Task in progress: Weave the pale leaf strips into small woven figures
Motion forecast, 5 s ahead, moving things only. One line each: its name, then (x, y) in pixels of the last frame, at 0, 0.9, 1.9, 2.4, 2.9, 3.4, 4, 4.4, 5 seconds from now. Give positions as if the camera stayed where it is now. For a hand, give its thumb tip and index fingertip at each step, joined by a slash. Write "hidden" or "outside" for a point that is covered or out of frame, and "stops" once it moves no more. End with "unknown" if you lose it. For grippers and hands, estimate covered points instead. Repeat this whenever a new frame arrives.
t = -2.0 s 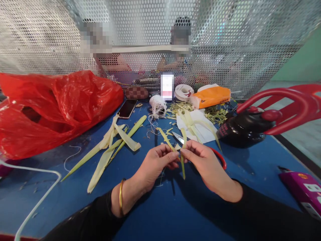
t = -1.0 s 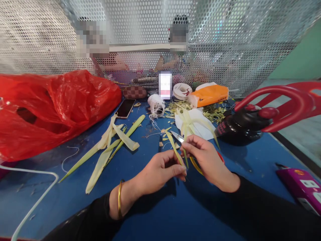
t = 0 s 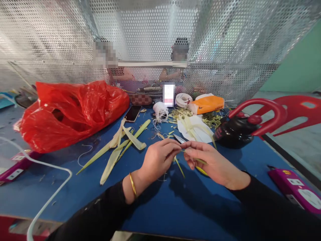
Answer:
wide pale leaf strip: hidden hidden hidden (168, 139) (168, 138) (145, 134) (116, 129) stops
narrow pale leaf strip: (193, 156) (187, 145) (190, 151) (186, 158) stops
short pale leaf strip: hidden hidden hidden hidden hidden hidden (196, 149) (186, 144) (197, 144)
left hand: (178, 150)/(182, 152) (170, 148)/(173, 149) (172, 155)/(177, 155) (174, 136)/(177, 139) (160, 133)/(160, 135) unknown
right hand: (184, 150)/(182, 150) (208, 141)/(209, 146) (212, 134)/(209, 137) (198, 151)/(192, 151) (200, 146)/(195, 149) (202, 140)/(202, 142) (203, 140)/(203, 146) (199, 147)/(197, 151) (216, 136)/(211, 141)

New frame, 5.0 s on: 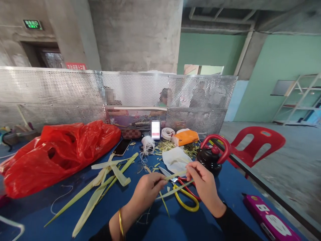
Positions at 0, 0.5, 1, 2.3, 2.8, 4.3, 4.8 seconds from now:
short pale leaf strip: (176, 175) (172, 172) (138, 157) (152, 164) (151, 165) hidden hidden
bunch of pale leaf strips: (178, 160) (178, 160) (180, 161) (158, 170) (161, 172) (158, 173) (146, 184)
left hand: (166, 182)/(168, 187) (160, 180)/(159, 189) (139, 159)/(140, 154) (158, 175)/(162, 175) (160, 176)/(162, 177) (162, 175)/(164, 179) (141, 159)/(142, 164)
right hand: (188, 167)/(187, 172) (193, 160)/(190, 158) (182, 162)/(180, 161) (166, 181)/(157, 170) (168, 173)/(167, 171) (160, 178)/(163, 187) (157, 202)/(161, 209)

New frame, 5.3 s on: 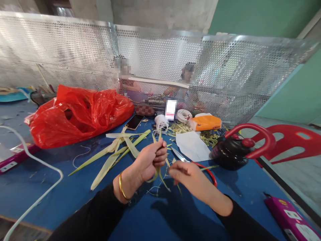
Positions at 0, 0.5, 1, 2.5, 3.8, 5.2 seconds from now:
narrow pale leaf strip: (206, 169) (206, 169) (206, 169) (206, 169) (175, 158) (180, 163)
bunch of pale leaf strips: (158, 161) (170, 180) (170, 177) (182, 167) (162, 149) (173, 168)
left hand: (163, 140)/(163, 146) (190, 167)/(183, 180) (181, 155)/(183, 173) (187, 168)/(192, 174) (165, 148)/(169, 151) (182, 161)/(176, 170)
right hand: (169, 171)/(171, 176) (179, 157)/(174, 159) (182, 154)/(182, 159) (202, 141)/(203, 144) (180, 159)/(179, 164) (176, 166)/(177, 164)

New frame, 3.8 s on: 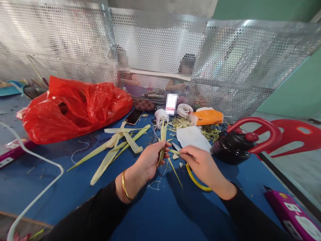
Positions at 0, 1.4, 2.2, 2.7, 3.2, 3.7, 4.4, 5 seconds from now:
narrow pale leaf strip: (176, 153) (180, 158) hidden hidden hidden hidden hidden hidden
bunch of pale leaf strips: (162, 144) (174, 163) (178, 156) (182, 150) (182, 143) (190, 146) (176, 167) (171, 177)
left hand: (165, 142)/(169, 146) (183, 156)/(176, 165) (179, 155)/(185, 163) (180, 156)/(183, 164) (181, 150)/(182, 163) (183, 158)/(183, 167) (183, 151)/(190, 164) (184, 156)/(189, 165)
right hand: (181, 154)/(180, 159) (177, 161)/(177, 159) (181, 151)/(185, 157) (180, 151)/(185, 158) (178, 151)/(179, 160) (185, 146)/(189, 153) (187, 147)/(190, 153) (183, 150)/(187, 156)

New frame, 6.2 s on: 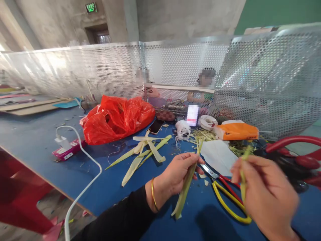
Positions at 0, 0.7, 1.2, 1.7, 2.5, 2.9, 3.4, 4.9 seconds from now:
bunch of pale leaf strips: (189, 179) (194, 181) (184, 157) (179, 157) (187, 165) (187, 163) (187, 165) (191, 173)
left hand: (199, 154)/(200, 162) (212, 156)/(209, 167) (190, 132)/(193, 136) (182, 133)/(185, 134) (187, 139)/(187, 138) (188, 138)/(188, 137) (189, 140)/(189, 138) (194, 144)/(196, 148)
right hand: (247, 162)/(246, 161) (206, 163)/(213, 169) (202, 165)/(202, 168) (197, 170)/(199, 176) (194, 175)/(195, 183) (192, 178)/(190, 186) (193, 174)/(196, 184) (198, 172)/(196, 173)

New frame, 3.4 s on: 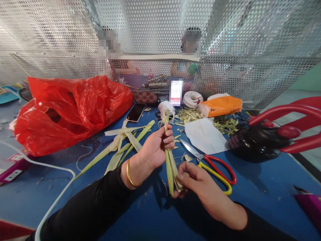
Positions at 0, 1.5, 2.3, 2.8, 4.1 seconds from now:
bunch of pale leaf strips: (170, 161) (174, 169) (192, 165) (193, 163) (190, 170)
left hand: (170, 129)/(169, 128) (176, 133)/(179, 139) (202, 153)/(201, 167) (202, 149)/(198, 165) (207, 158)/(204, 168)
right hand: (176, 172)/(181, 178) (182, 168)/(181, 166) (204, 155)/(207, 163) (200, 156)/(198, 153) (205, 152)/(208, 159)

